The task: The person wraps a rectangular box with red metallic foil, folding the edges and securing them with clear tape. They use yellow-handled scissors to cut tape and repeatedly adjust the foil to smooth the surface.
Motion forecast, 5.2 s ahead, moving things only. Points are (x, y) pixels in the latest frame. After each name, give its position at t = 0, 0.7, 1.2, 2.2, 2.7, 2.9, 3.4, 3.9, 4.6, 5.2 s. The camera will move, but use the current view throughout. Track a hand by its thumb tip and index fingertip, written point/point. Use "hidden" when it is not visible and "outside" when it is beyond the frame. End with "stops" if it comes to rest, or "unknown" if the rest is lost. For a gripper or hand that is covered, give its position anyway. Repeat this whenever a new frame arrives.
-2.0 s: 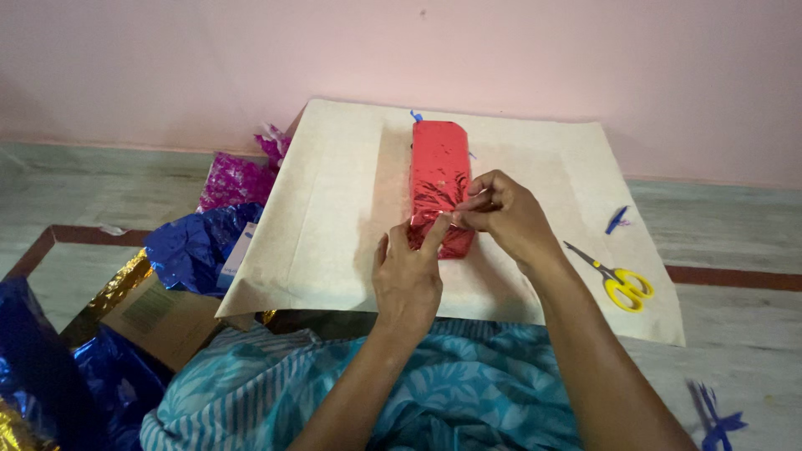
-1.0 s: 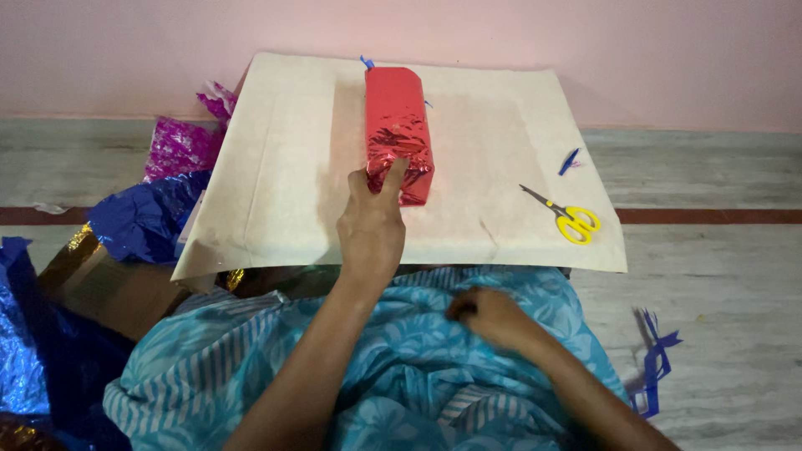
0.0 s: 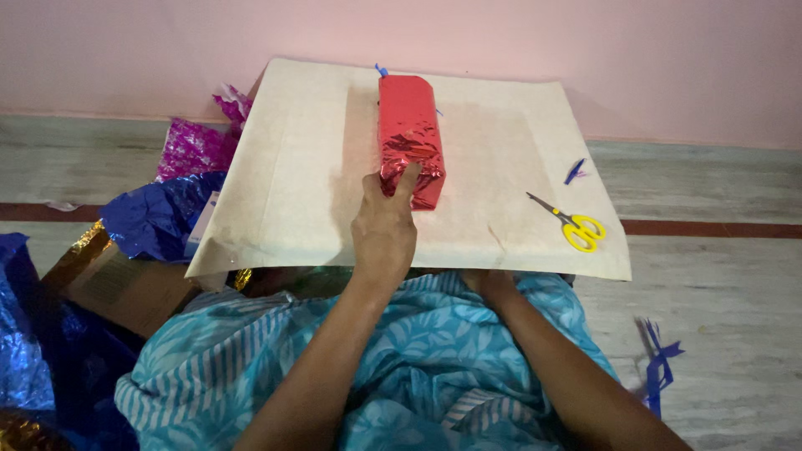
box wrapped in red foil: (410, 139) (411, 139) (403, 138) (393, 129) stops
small tape roll: hidden (490, 309) (473, 205) (451, 166) (459, 212) (458, 212) (425, 217) (416, 197) (430, 198) (415, 206)
left hand: (396, 208)/(413, 166) (397, 205)/(412, 164) (400, 212)/(409, 166) (399, 210)/(408, 165) (400, 214)/(410, 163) (400, 212)/(410, 163) (420, 212)/(406, 160) (408, 204)/(405, 160) (421, 199)/(403, 161) (431, 199)/(401, 162)
right hand: (457, 261)/(460, 242) (504, 287)/(476, 288) (455, 208)/(461, 191) (434, 158)/(440, 155) (464, 202)/(450, 204) (466, 203)/(458, 198) (450, 199)/(441, 196) (444, 208)/(446, 201) (494, 167)/(499, 169) (441, 174)/(442, 178)

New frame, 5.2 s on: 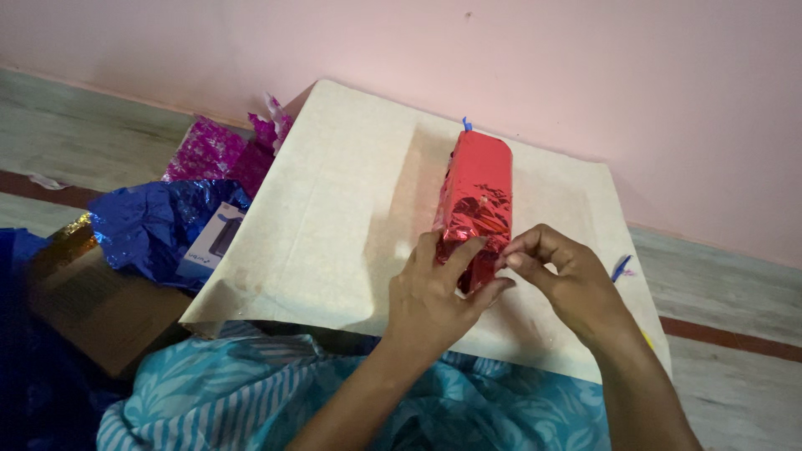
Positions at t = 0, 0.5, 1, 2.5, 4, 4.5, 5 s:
box wrapped in red foil: (479, 203) (478, 199) (472, 197) (482, 201) (544, 197) (565, 240) (591, 223)
small tape roll: (482, 288) (489, 290) (489, 290) (497, 287) (574, 275) (669, 280) (733, 293)
left hand: (504, 287)/(479, 240) (482, 272)/(481, 236) (463, 269)/(485, 231) (487, 279)/(468, 216) (519, 263)/(586, 217) (593, 359)/(653, 232) (611, 304)/(716, 248)
right hand: (511, 257)/(508, 260) (494, 228)/(495, 229) (482, 228)/(475, 216) (498, 258)/(519, 229) (575, 276)/(579, 246) (676, 282)/(647, 236) (723, 299)/(720, 255)

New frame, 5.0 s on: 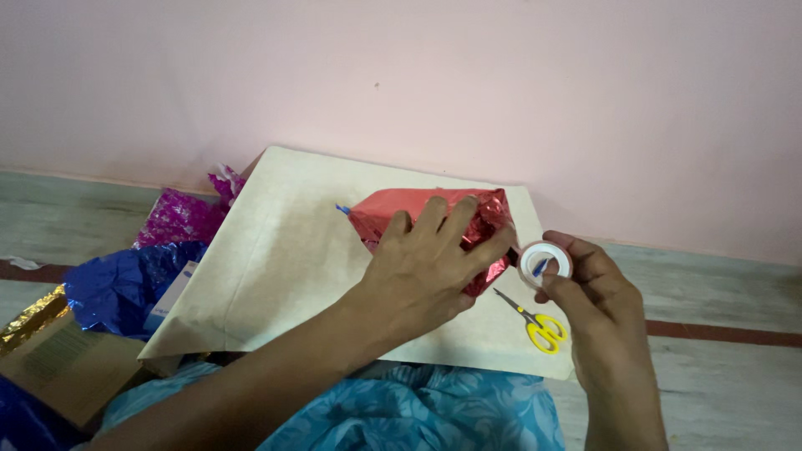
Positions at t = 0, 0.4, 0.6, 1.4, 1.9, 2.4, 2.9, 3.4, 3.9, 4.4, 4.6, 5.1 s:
box wrapped in red foil: (432, 228) (485, 245) (497, 251) (487, 306) (451, 330) (408, 304) (396, 321) (411, 315) (404, 308) (411, 313) stops
small tape roll: (544, 264) (561, 290) (559, 296) (557, 311) (497, 322) (439, 310) (422, 296) (416, 286) (409, 271) (401, 265) (395, 263) (388, 270)
left hand: (467, 290)/(510, 231) (492, 310)/(525, 220) (503, 314)/(544, 223) (522, 301)/(517, 225) (470, 274)/(454, 233) (417, 256)/(395, 223) (390, 255)/(343, 196) (396, 237)/(381, 252) (380, 253)/(381, 222) (394, 263)/(393, 251) (392, 257)/(390, 248) (384, 266)/(392, 248)
right hand: (545, 271)/(544, 239) (559, 294)/(569, 261) (556, 310)/(567, 270) (550, 332)/(586, 310) (476, 323)/(491, 290) (436, 320)/(440, 290) (419, 316)/(431, 270) (412, 308)/(421, 300) (411, 300)/(418, 282) (426, 307)/(416, 261) (509, 292)/(498, 275) (542, 346)/(559, 350)

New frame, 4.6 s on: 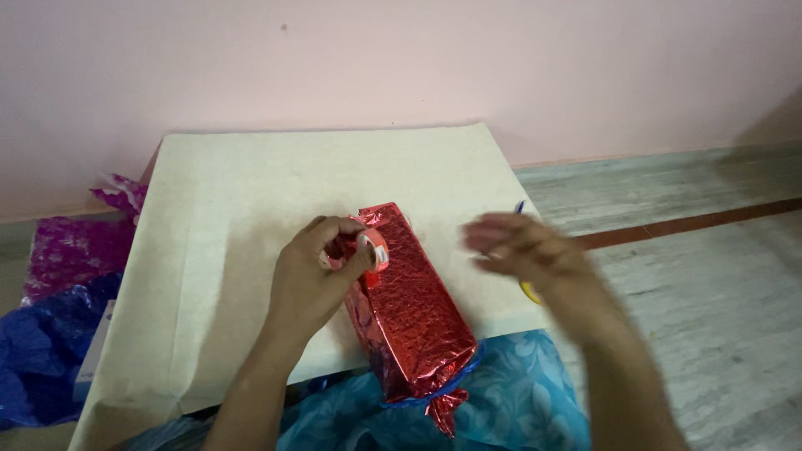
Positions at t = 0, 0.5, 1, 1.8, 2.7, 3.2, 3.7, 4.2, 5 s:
box wrapped in red foil: (406, 303) (406, 307) (409, 309) (407, 303) (406, 300) (402, 313) (396, 322) (398, 326) (394, 328)
small tape roll: (372, 251) (366, 259) (362, 263) (368, 277) (373, 280) (384, 281) (383, 281) (388, 280) (367, 272)
yellow-handled scissors: (530, 289) (525, 282) (523, 248) (430, 241) (443, 242) (456, 290) (461, 279) (457, 277) (448, 273)
left hand: (367, 244)/(362, 233) (360, 256)/(365, 233) (359, 258)/(355, 238) (366, 269)/(365, 253) (373, 275)/(370, 258) (378, 282)/(377, 257) (380, 283)/(375, 260) (382, 287)/(376, 256) (366, 267)/(356, 267)
right hand: (506, 255)/(488, 236) (538, 291)/(554, 290) (508, 285)/(506, 257) (453, 269)/(448, 231) (469, 267)/(465, 235) (477, 300)/(476, 285) (477, 262)/(476, 256) (409, 247)/(406, 235) (405, 250)/(400, 234)

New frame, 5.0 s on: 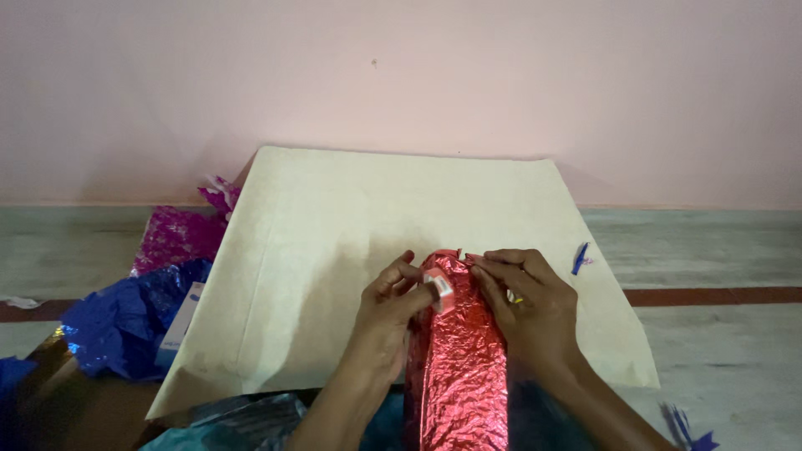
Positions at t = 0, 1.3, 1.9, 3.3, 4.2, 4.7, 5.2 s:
box wrapped in red foil: (460, 353) (416, 330) (394, 374) (391, 350) (376, 363) (366, 364) (362, 348)
small tape roll: (437, 291) (442, 392) (389, 334) (360, 310) (332, 300) (328, 302) (327, 313)
left hand: (437, 286)/(427, 284) (442, 383)/(399, 405) (397, 327)/(359, 347) (361, 312)/(335, 326) (328, 301)/(311, 311) (325, 302)/(312, 316) (325, 315)/(302, 325)
right hand: (481, 274)/(478, 258) (464, 347)/(478, 348) (418, 324)/(416, 308) (404, 285)/(398, 284) (368, 329)/(357, 295) (366, 349)/(356, 308) (423, 299)/(417, 290)

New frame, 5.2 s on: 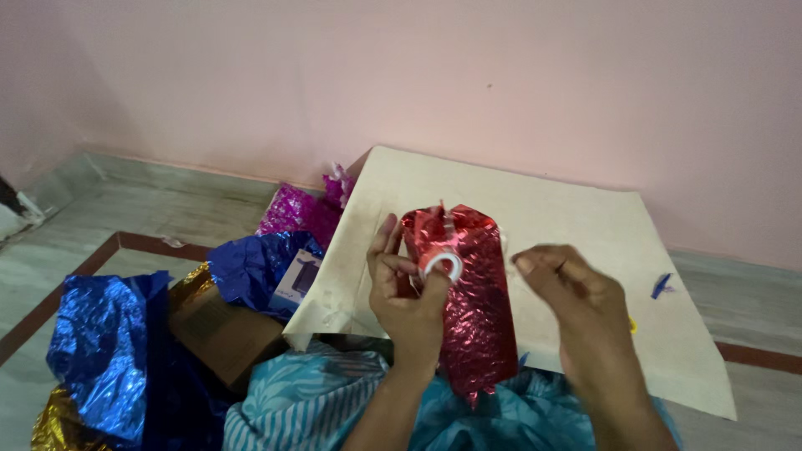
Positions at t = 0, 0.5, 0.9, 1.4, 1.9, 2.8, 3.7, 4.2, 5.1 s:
box wrapped in red foil: (466, 298) (509, 280) (523, 305) (536, 319) (566, 317) (524, 323) (555, 302) (586, 305) (603, 384)
small tape roll: (441, 266) (515, 317) (551, 372) (582, 401) (536, 368) (471, 298) (462, 343) (386, 336) (388, 352)
left hand: (439, 268)/(421, 271) (522, 314)/(489, 311) (559, 358)/(526, 359) (598, 397)/(573, 379) (524, 368)/(513, 349) (490, 283)/(481, 273) (472, 330)/(480, 293) (387, 326)/(397, 306) (382, 362)/(395, 306)
right hand: (526, 265)/(519, 260) (540, 302)/(576, 249) (644, 285)/(621, 271) (671, 286)/(643, 284) (618, 264)/(596, 263) (571, 212)/(553, 228) (637, 204)/(611, 218) (702, 223)/(686, 229) (717, 306)/(693, 311)

